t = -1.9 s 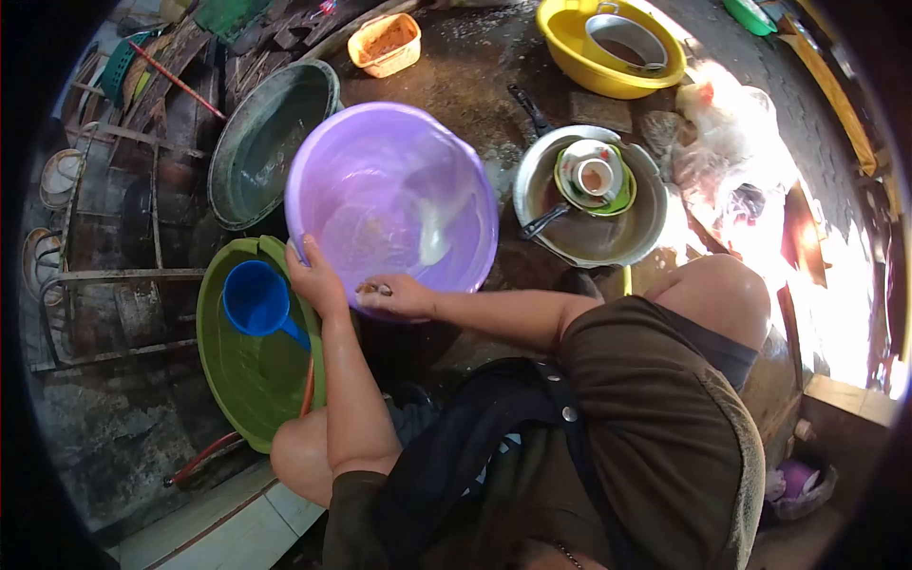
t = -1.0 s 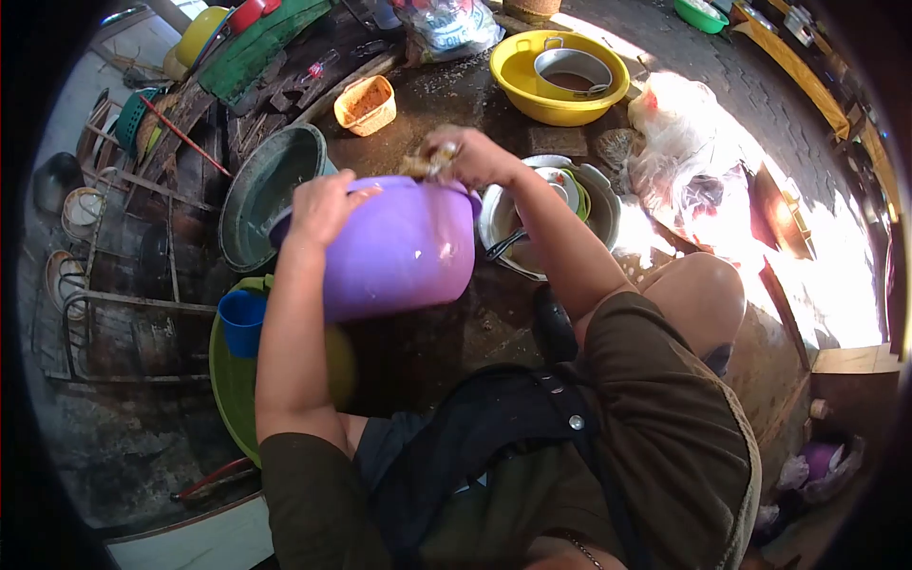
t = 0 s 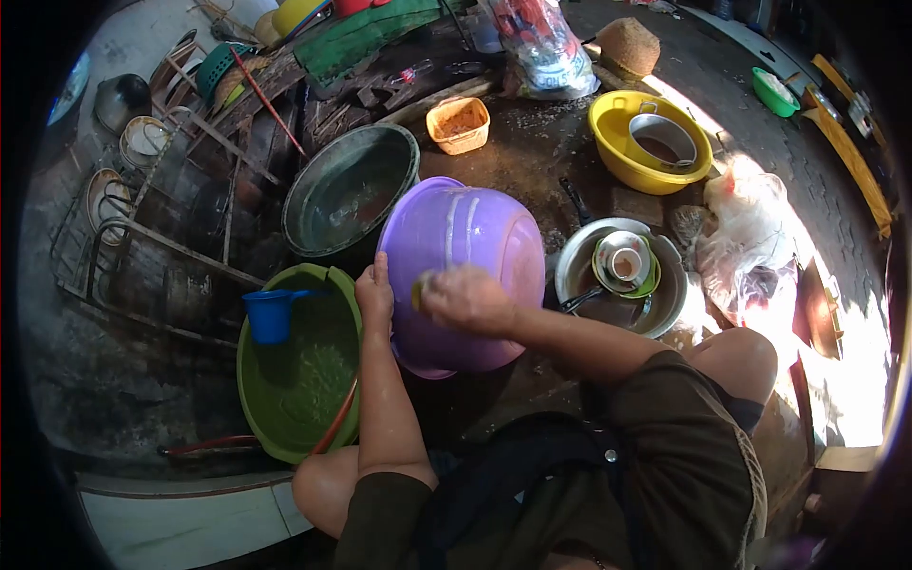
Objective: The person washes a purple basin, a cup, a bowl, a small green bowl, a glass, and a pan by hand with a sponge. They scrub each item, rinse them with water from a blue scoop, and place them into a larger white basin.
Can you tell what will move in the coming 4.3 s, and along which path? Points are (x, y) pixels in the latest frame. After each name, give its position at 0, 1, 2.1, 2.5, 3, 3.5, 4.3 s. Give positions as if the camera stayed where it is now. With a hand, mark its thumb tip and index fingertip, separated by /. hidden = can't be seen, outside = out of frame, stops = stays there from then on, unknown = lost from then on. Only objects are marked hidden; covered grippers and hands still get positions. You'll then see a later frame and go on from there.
purple plastic basin: (460, 276) (460, 262) (445, 266) (433, 310) (444, 283) (424, 268) (457, 243)
yellow-brown sponge: (425, 294) (399, 233) (439, 210) (388, 298) (444, 210) (408, 188) (475, 143)
left hand: (379, 253)/(391, 270) (382, 236)/(388, 252) (366, 248)/(369, 238) (367, 251)/(364, 269) (399, 266)/(395, 281) (363, 277)/(370, 281) (375, 252)/(378, 263)
right hand: (441, 307)/(429, 295) (414, 250)/(409, 236) (455, 227)/(449, 206) (403, 325)/(398, 305) (446, 222)/(455, 209) (409, 200)/(418, 194) (480, 163)/(489, 144)

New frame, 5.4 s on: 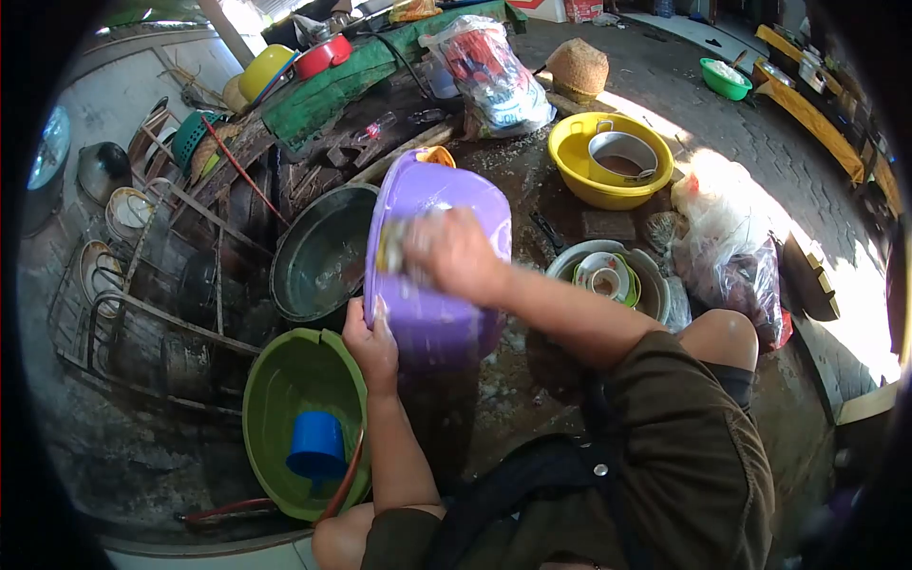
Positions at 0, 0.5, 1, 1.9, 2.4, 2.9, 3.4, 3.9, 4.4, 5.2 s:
purple plastic basin: (437, 259) (445, 259) (422, 235) (462, 222) (480, 232) (482, 215) (465, 201) stops
yellow-brown sponge: (393, 248) (402, 307) hidden hidden (601, 186) (680, 174) (669, 172) (657, 173) (642, 187) (575, 197)
blue water scoop: (316, 443) (316, 443) (316, 443) (316, 443) (316, 443) (316, 443) (316, 443) (316, 443) (316, 443) (291, 400)
large white basin with dishes: (607, 289) (607, 289) (607, 289) (607, 289) (607, 289) (607, 289) (600, 297) (541, 321) (469, 356) (469, 356)
left hand: (376, 297)/(377, 301) (383, 300)/(387, 302) (333, 312)/(342, 325) (396, 287)/(398, 294) (451, 240)/(442, 246) (489, 245)/(481, 233) (551, 318)/(539, 310) (477, 329)/(472, 322) (407, 326)/(400, 309) (341, 395)/(333, 395)
right hand: (419, 258)/(413, 240) (433, 321)/(423, 307) (506, 183)/(495, 198) (508, 233)/(495, 241) (601, 168)/(593, 175) (681, 154)/(675, 158) (671, 146)/(664, 155) (658, 147)/(651, 155) (640, 156)/(633, 166) (566, 168)/(565, 180)

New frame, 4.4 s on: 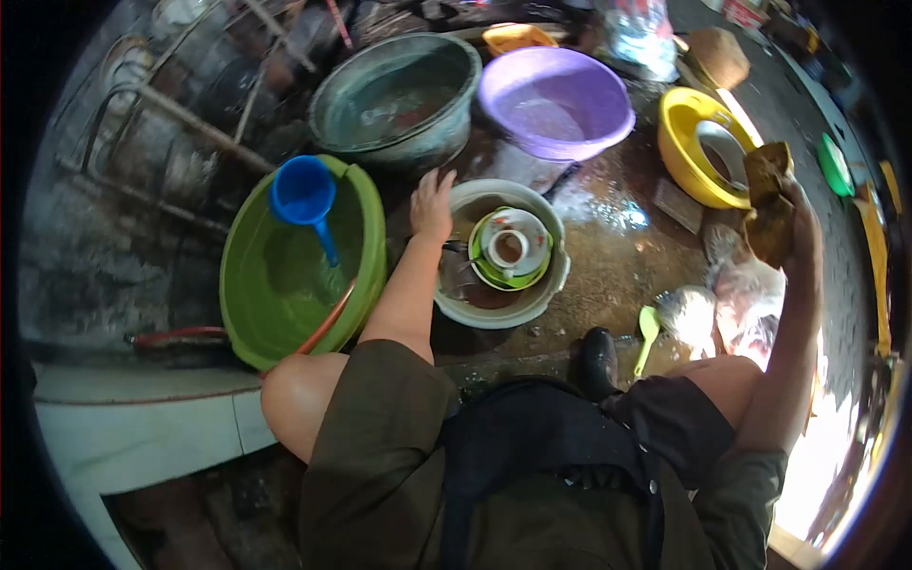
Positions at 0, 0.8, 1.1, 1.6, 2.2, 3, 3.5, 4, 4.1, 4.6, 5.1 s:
yellow-brown sponge: (768, 204) (709, 166) (704, 160) (708, 159) (742, 184) (701, 165) (694, 171) (705, 166) (713, 167) (779, 210) (755, 425)
blue water scoop: (302, 191) (310, 215) (309, 213) (407, 207) (444, 248) (301, 180) (311, 235) (346, 199) (348, 197) (356, 166) (270, 238)
left hand: (448, 195)/(449, 174) (342, 241)/(334, 238) (334, 233)/(327, 250) (417, 255)/(409, 266) (454, 290)/(447, 290) (352, 240)/(338, 246) (335, 265)/(333, 271) (367, 251)/(358, 256) (374, 249)/(364, 253) (387, 233)/(374, 223) (292, 233)/(280, 240)
right hand: (785, 178)/(769, 179) (720, 135)/(707, 144) (714, 129)/(702, 135) (723, 129)/(710, 131) (759, 158)/(746, 154) (711, 140)/(695, 137) (704, 142)/(690, 143) (719, 143)/(705, 142) (726, 145)/(712, 143) (811, 167)/(798, 159) (773, 426)/(769, 411)

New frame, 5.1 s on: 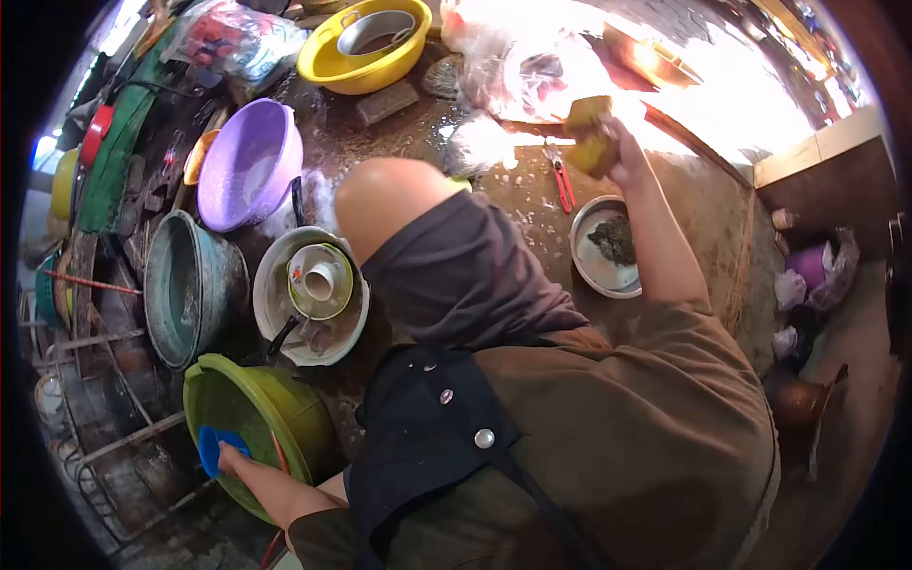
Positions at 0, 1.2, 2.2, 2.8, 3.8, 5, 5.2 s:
yellow-brown sponge: (591, 135) hidden (323, 125) (245, 294) (354, 210) (264, 273) (264, 264)
blue water scoop: (219, 449) (237, 473) stops
white cup: (321, 281) (321, 281) (284, 265) (270, 298) (286, 270) (287, 278) (283, 277)
metal soap bowl: (610, 247) (523, 191) hidden hidden (499, 203) stops
left hand: (219, 432)/(223, 443) (331, 294)/(321, 288) (264, 276)/(272, 267) (254, 293)/(258, 285) (272, 277)/(276, 275) (275, 275)/(277, 266) (258, 285)/(265, 272)
right hand: (606, 114)/(587, 111) (491, 191)/(499, 195) (379, 91)/(374, 95) (256, 296)/(253, 279) (371, 194)/(371, 185) (268, 263)/(272, 247) (257, 256)/(265, 259)

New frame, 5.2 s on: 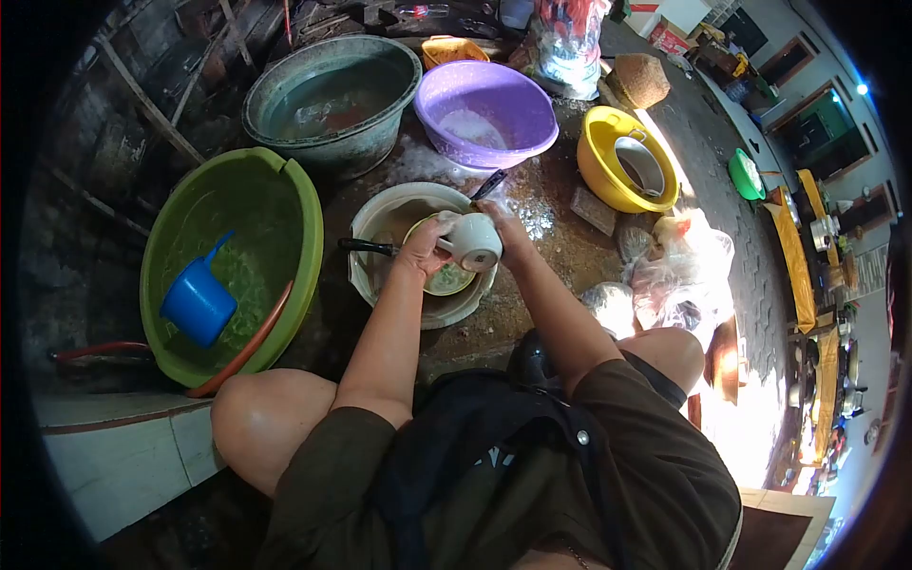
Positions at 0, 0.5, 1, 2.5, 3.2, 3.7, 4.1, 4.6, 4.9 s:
yellow-brown sponge: (488, 220) (498, 205) (673, 235) (598, 381) stops
white cup: (475, 241) (472, 241) (425, 226) (435, 224) (430, 232) stops
dark scouring pad: hidden hidden hidden (648, 364) (616, 368) (620, 373) (610, 371) (603, 377) (601, 374)
left hand: (454, 217)/(465, 216) (453, 227)/(479, 230) (409, 213)/(424, 209) (424, 201)/(442, 206) (417, 209)/(435, 213) (415, 209)/(433, 212) unknown
right hand: (483, 203)/(474, 209) (486, 197)/(496, 214) (669, 212)/(661, 200) (667, 366)/(671, 362) (633, 361)/(630, 359) (650, 363)/(638, 361) (639, 371)/(637, 361) (625, 379)/(631, 373) (590, 385)/(611, 369)

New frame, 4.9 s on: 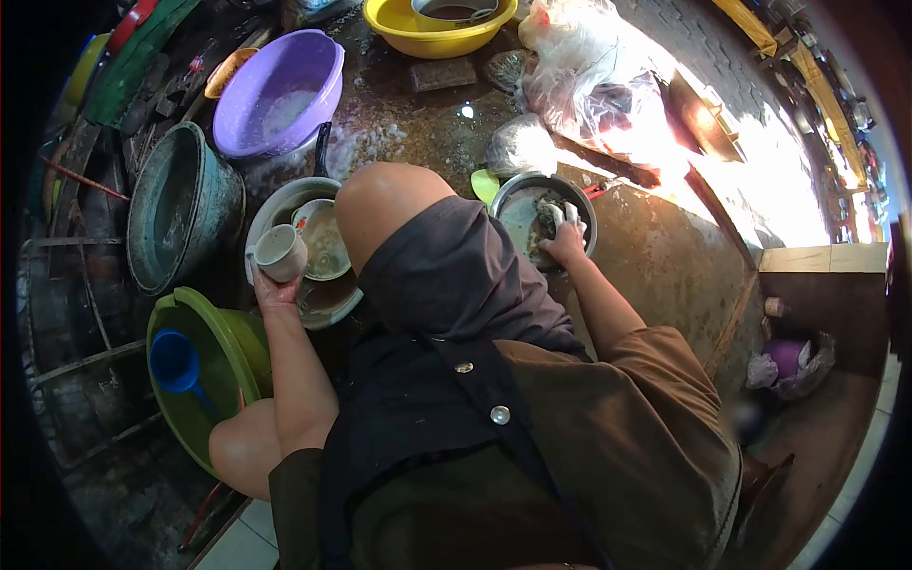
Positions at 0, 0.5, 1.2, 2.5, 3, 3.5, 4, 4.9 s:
dark scouring pad: (549, 225) (582, 211) (594, 192) (583, 259) (578, 266) (579, 257) (584, 268) (577, 224)
right hand: (544, 244)/(556, 212) (592, 198)/(591, 184) (617, 168)/(619, 149) (593, 263)/(598, 253) (597, 303)/(598, 303) (570, 281)/(581, 279) (589, 257)/(586, 256) (583, 198)/(576, 198)

